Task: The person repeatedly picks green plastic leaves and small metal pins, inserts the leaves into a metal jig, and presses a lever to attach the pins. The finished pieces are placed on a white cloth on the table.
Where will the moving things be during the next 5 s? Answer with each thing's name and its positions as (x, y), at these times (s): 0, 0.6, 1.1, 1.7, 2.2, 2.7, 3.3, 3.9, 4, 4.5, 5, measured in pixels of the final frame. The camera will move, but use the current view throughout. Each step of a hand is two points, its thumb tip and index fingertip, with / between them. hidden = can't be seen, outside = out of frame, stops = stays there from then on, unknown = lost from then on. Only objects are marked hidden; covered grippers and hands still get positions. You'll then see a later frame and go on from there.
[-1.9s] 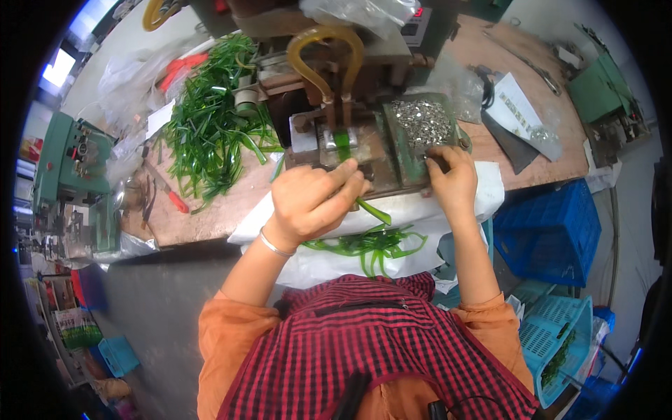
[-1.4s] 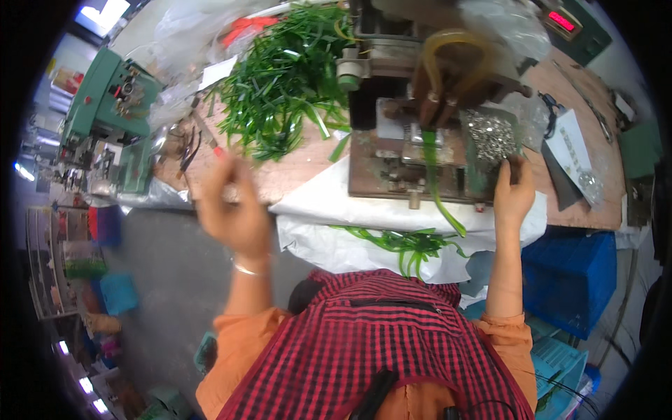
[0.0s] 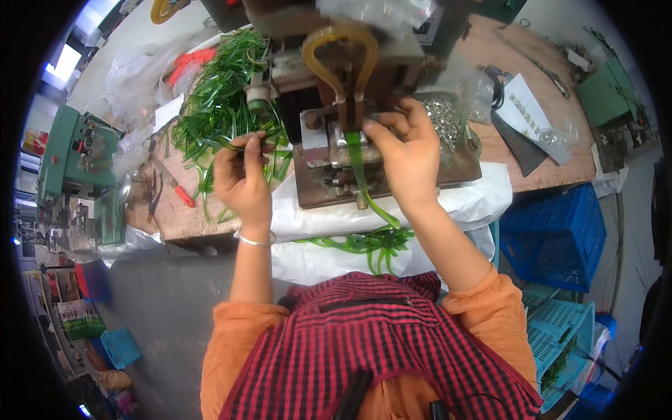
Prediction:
green plastic leaf: (239, 146) (365, 187) (366, 183) (366, 183) (366, 183) hidden hidden hidden hidden hidden hidden
green plastic leaf: hidden hidden hidden hidden hidden (213, 131) (367, 186) stops
left hand: (252, 144)/(249, 140) (368, 174)/(368, 173) (322, 218)/(322, 206) (208, 147)/(206, 145) (202, 129)/(196, 128) (220, 117)/(222, 112) (369, 179)/(365, 177) (226, 191)/(220, 183) (182, 162)/(179, 156) (192, 165)/(186, 167) (252, 139)/(249, 136)
right hand: (365, 126)/(383, 102) (462, 132)/(473, 115) (442, 150)/(447, 147) (447, 142)/(451, 136) (447, 147)/(450, 141) (362, 118)/(372, 93) (469, 127)/(481, 105) (449, 153)/(452, 147) (454, 147)/(456, 138) (487, 179)/(488, 170) (367, 122)/(376, 102)

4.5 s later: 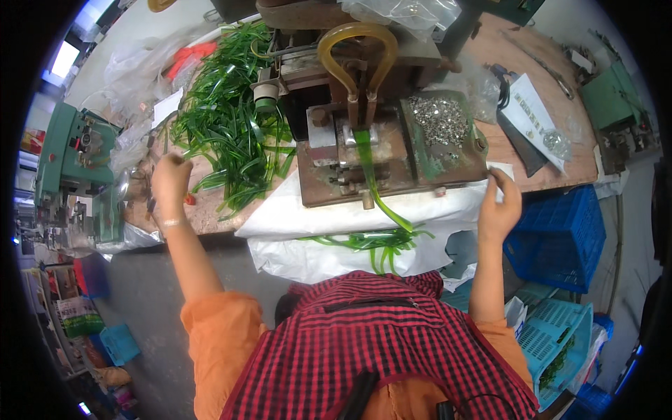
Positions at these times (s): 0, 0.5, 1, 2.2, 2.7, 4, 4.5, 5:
green plastic leaf: hidden (249, 137) (365, 190) (367, 182) (367, 182) hidden hidden hidden
green plastic leaf: hidden hidden hidden hidden (255, 147) (373, 185) (368, 183) (368, 183)
left hand: (189, 164)/(183, 165) (251, 137)/(248, 133) (365, 192)/(369, 187) (240, 129)/(231, 135) (260, 149)/(255, 149) (365, 206)/(367, 194) (247, 157)/(250, 144) (240, 126)/(232, 114)
right hand: (490, 178)/(492, 169) (372, 120)/(382, 100) (407, 137)/(415, 108) (454, 139)/(455, 131) (420, 135)/(421, 122) (455, 153)/(459, 147) (448, 131)/(450, 123) (453, 167)/(452, 153)

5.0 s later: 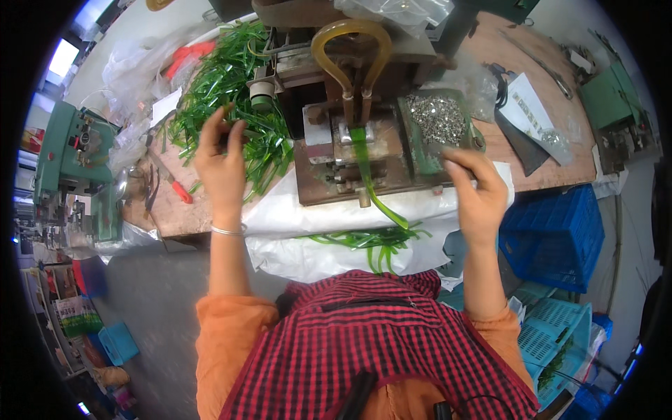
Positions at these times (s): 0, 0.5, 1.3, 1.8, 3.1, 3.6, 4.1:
green plastic leaf: hidden (235, 147) (365, 185) (367, 179) (367, 179) hidden hidden
green plastic leaf: hidden hidden hidden hidden (260, 140) (366, 185) (366, 183)
left hand: (237, 125)/(230, 112) (246, 143)/(243, 137) (366, 183)/(369, 179) (230, 165)/(231, 156) (268, 151)/(250, 142) (371, 180)/(372, 179) (277, 229)/(274, 222)
right hand: (451, 165)/(449, 151) (364, 116)/(378, 89) (460, 158)/(462, 150) (450, 134)/(453, 124) (361, 113)/(374, 91) (458, 141)/(460, 125) (443, 146)/(447, 141)

